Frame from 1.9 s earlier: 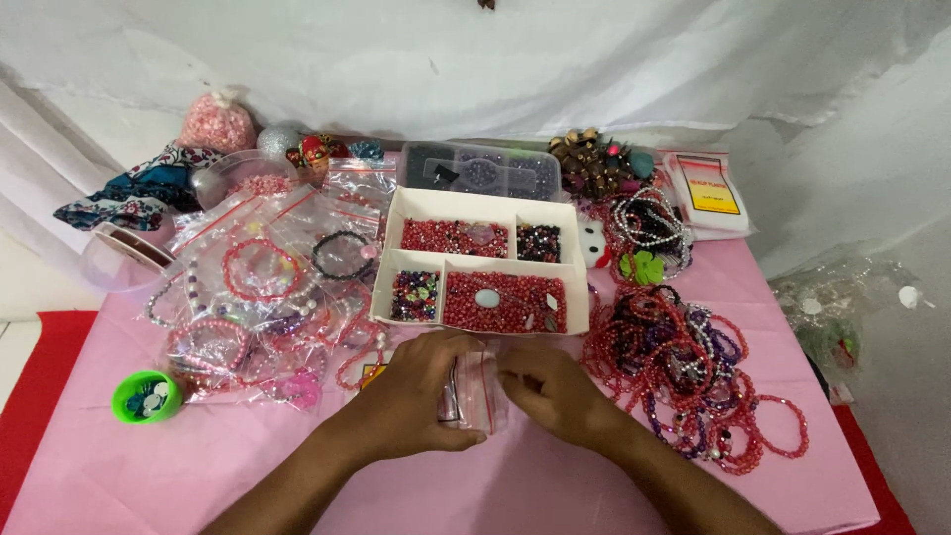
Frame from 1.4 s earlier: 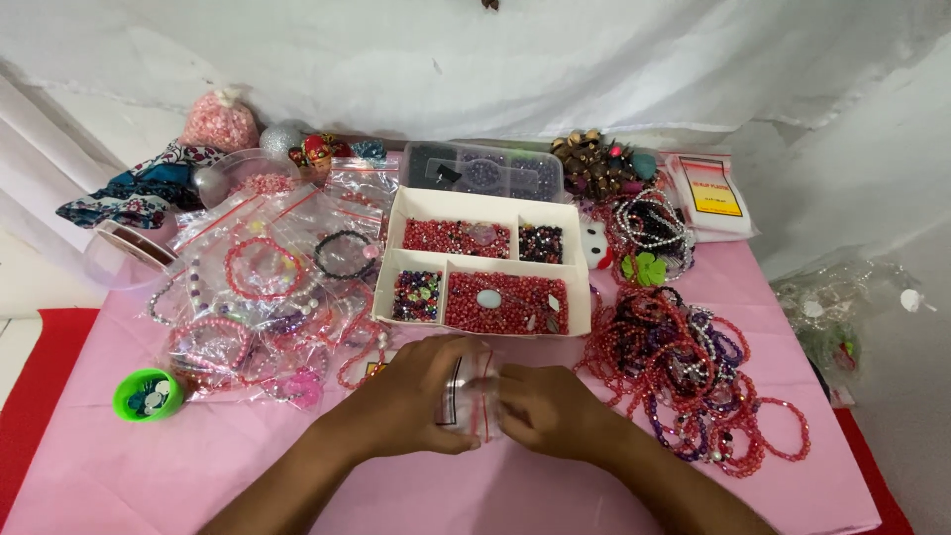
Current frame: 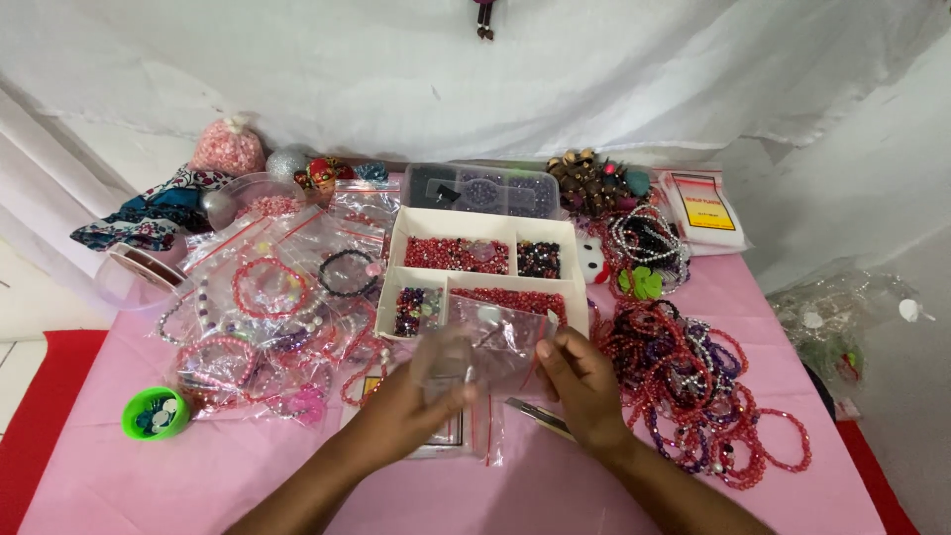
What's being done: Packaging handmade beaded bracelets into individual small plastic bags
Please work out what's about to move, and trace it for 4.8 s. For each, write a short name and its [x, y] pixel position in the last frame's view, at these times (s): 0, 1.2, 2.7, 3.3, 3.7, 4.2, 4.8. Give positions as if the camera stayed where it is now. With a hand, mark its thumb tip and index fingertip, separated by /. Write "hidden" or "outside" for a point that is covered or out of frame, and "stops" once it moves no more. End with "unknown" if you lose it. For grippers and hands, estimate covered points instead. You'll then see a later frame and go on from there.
small clear zip bag: [487, 345] [490, 397] [491, 370] [485, 379] [484, 393] [424, 356] [386, 323]
left hand: [473, 390]/[472, 330] [483, 412]/[462, 421] [473, 410]/[483, 389] [474, 383]/[480, 370] [481, 399]/[480, 379] [416, 355]/[411, 340] [385, 319]/[387, 315]
right hand: [543, 347]/[546, 372] [494, 402]/[515, 419] [507, 396]/[495, 353] [500, 402]/[493, 361] [480, 426]/[491, 364] [575, 383]/[587, 348] [711, 356]/[695, 342]

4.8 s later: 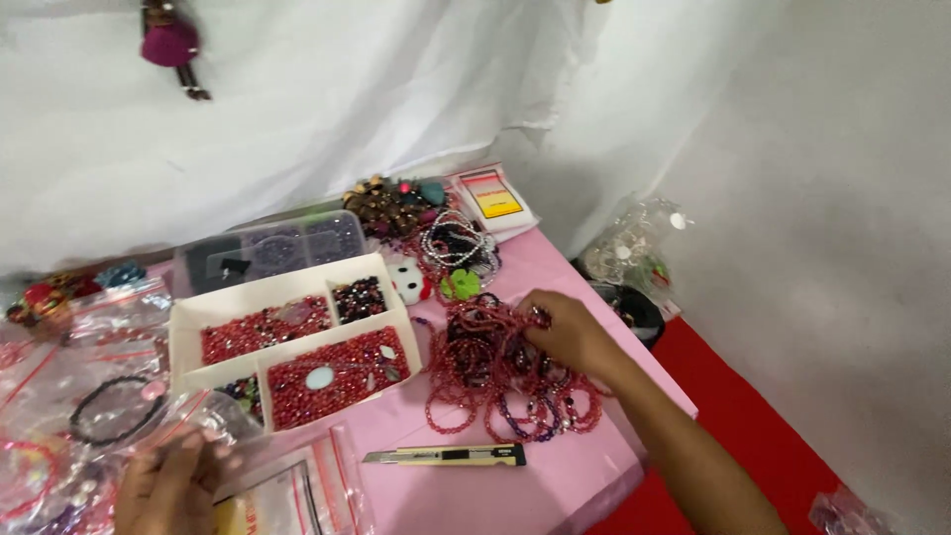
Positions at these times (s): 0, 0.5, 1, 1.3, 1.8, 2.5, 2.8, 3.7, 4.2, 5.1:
small clear zip bag: [196, 440] [201, 445] [200, 447] [200, 448] [197, 434] [276, 470] [316, 482] [325, 495] [327, 498] [282, 477]
black beaded bracelet: hidden hidden hidden hidden [551, 333] [504, 343] [394, 376] [321, 400] [322, 405] [342, 390]
red beaded bracelet: [517, 324] [529, 297] [526, 303] [542, 320] hidden hidden hidden hidden hidden hidden
left hand: [193, 437]/[196, 430] [193, 439]/[194, 430] [195, 441]/[195, 429] [195, 439]/[195, 427] [196, 446]/[189, 434] [270, 452]/[276, 438] [306, 467]/[320, 457] [331, 478]/[319, 475] [334, 481]/[319, 476] [290, 463]/[303, 435]
right hand: [531, 331]/[515, 324] [546, 292]/[527, 286] [537, 294]/[522, 285] [531, 384]/[536, 373] [562, 312]/[561, 313] [513, 286]/[516, 307] [433, 302]/[416, 314] [327, 305]/[328, 320] [319, 311]/[323, 328] [397, 333]/[388, 341]

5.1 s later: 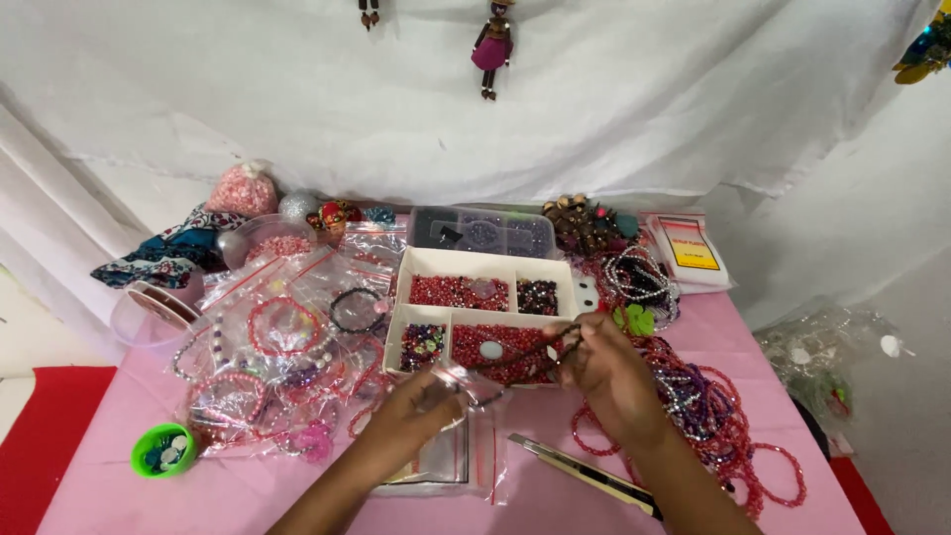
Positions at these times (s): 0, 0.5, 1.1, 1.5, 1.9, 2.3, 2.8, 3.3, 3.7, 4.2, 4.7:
small clear zip bag: [453, 409] [474, 430] [465, 423] [465, 427] [464, 443] [463, 455] [463, 458] [455, 471] [469, 437] [463, 419] [471, 430]
black beaded bracelet: [523, 360] [513, 416] [495, 409] [488, 413] [490, 420] [493, 419] [496, 418] [489, 442] [481, 420] [469, 400] [480, 416]
left hand: [465, 400]/[476, 383] [484, 432]/[495, 407] [473, 407]/[468, 410] [471, 406]/[476, 398] [479, 422]/[482, 418] [478, 428]/[490, 417] [479, 422]/[494, 418] [482, 430]/[490, 433] [470, 404]/[489, 394] [453, 384]/[468, 383] [472, 407]/[484, 392]
right hand: [587, 331]/[576, 335] [566, 355]/[552, 361] [551, 367]/[541, 375] [507, 408]/[500, 398] [510, 403]/[499, 396] [514, 398]/[504, 388] [518, 400]/[497, 380] [502, 421]/[482, 413] [519, 391]/[508, 382] [513, 404]/[503, 382] [520, 394]/[507, 377]

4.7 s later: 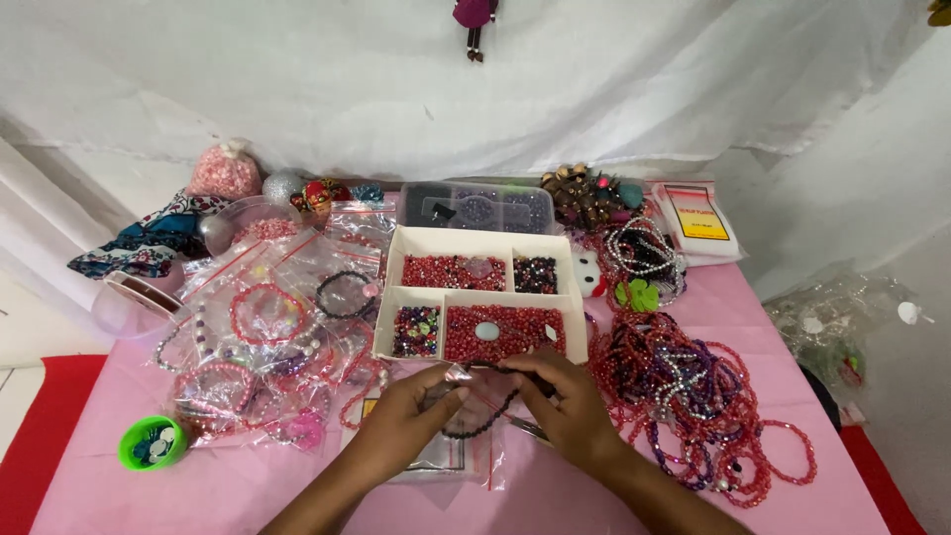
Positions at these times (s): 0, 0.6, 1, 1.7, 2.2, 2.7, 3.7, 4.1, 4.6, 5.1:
small clear zip bag: [467, 416] [467, 436] [466, 427] [463, 441] [464, 442] [467, 437] [451, 438] [465, 446] [469, 453] [453, 439]
black beaded bracelet: [475, 401] [476, 426] [469, 416] [469, 423] [464, 445] [467, 434] [452, 444] [464, 452] [469, 457] [452, 454]
left hand: [466, 393]/[480, 377] [472, 405]/[490, 378] [457, 388]/[476, 374] [472, 402]/[490, 376] [481, 408]/[497, 388] [472, 401]/[488, 377] [467, 393]/[478, 370] [476, 406]/[491, 372] [476, 409]/[495, 380] [470, 390]/[479, 368]
right hand: [516, 378]/[503, 361] [511, 393]/[484, 380] [511, 394]/[499, 366] [510, 386]/[495, 371] [499, 405]/[488, 388] [516, 381]/[511, 373] [502, 403]/[480, 384] [505, 392]/[496, 379] [495, 401]/[491, 391] [483, 427]/[481, 414]

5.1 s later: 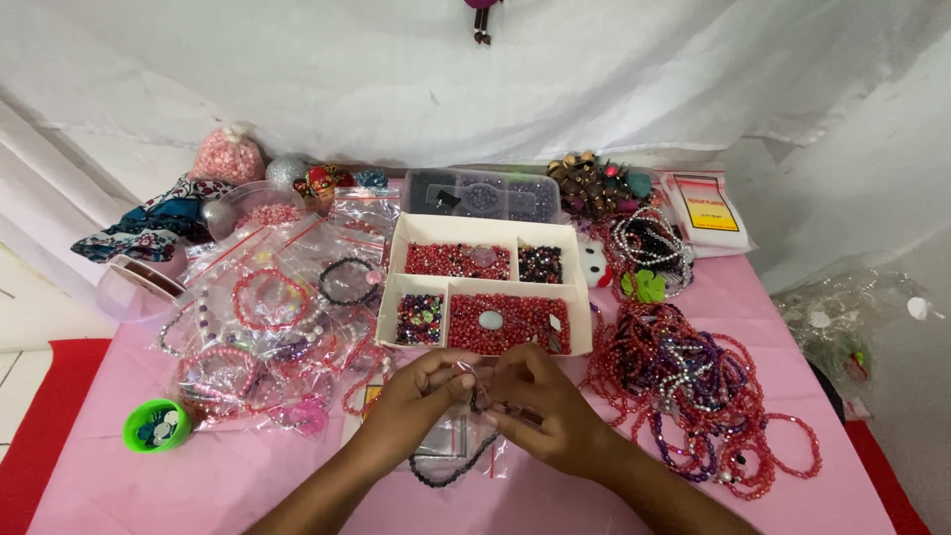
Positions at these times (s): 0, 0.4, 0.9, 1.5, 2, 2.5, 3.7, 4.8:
small clear zip bag: [455, 428] [481, 417] [466, 419] [469, 425] [490, 422] [485, 414] [492, 446] [473, 409]
black beaded bracelet: [453, 443] [479, 424] [464, 431] [468, 438] [491, 434] [483, 420] [490, 456] [468, 418]
left hand: [472, 379]/[481, 358] [470, 382]/[478, 371] [472, 384]/[476, 370] [466, 374]/[476, 373] [467, 372]/[467, 371] [453, 359]/[454, 363] [492, 397]/[485, 395] [446, 355]/[445, 355]
right hand: [484, 416]/[483, 403] [509, 385]/[512, 365] [498, 399]/[486, 401] [507, 396]/[483, 385] [507, 387]/[514, 361] [522, 369]/[512, 374] [499, 400]/[491, 386] [524, 369]/[523, 375]

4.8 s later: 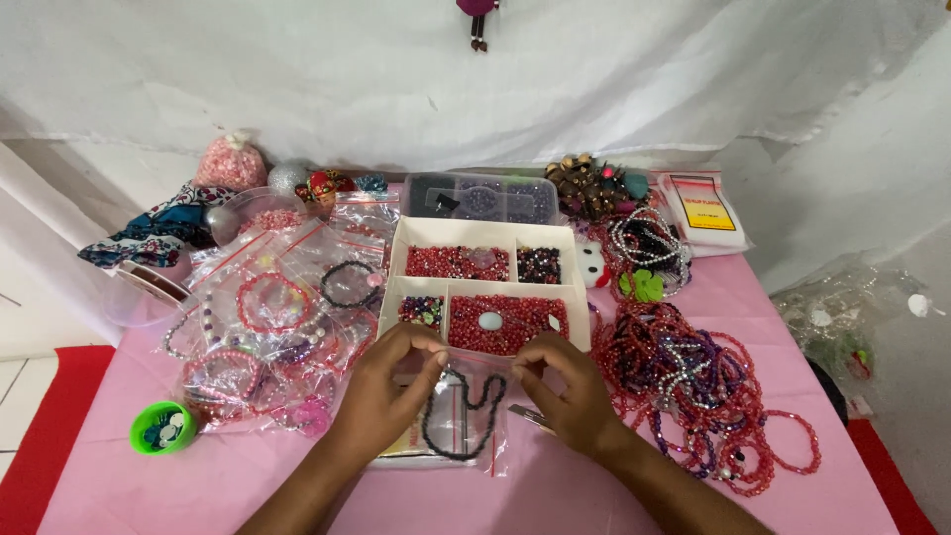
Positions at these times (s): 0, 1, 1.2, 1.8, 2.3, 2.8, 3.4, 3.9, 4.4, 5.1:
pack of zip bags with yellow label: [425, 431] [425, 431] [425, 431] [434, 432] [452, 410] [446, 414] [445, 409] [443, 410] [440, 417] [438, 424]
small clear zip bag: [467, 407] [270, 280] [282, 279] [303, 279] stops
black beaded bracelet: [462, 416] [281, 280] [293, 280] [304, 286] stops
small clear zip bag: hidden hidden hidden hidden hidden hidden [493, 388] [525, 363] [550, 378] [489, 347]
left hand: [440, 354]/[440, 355] [296, 278]/[241, 237] [316, 289]/[290, 253] [489, 478]/[505, 391] [482, 458]/[488, 363] [473, 460]/[489, 365] [474, 452]/[489, 365] [475, 446]/[489, 361] [486, 431]/[481, 344] [457, 372]/[461, 340]
right hand: [518, 368]/[517, 374] [542, 357]/[536, 351] [536, 359]/[535, 353] [502, 381]/[484, 368] [498, 386]/[499, 400] [501, 418]/[512, 424] [498, 401]/[489, 396] [546, 358]/[532, 339] [553, 355]/[538, 347] [542, 353]/[549, 376]

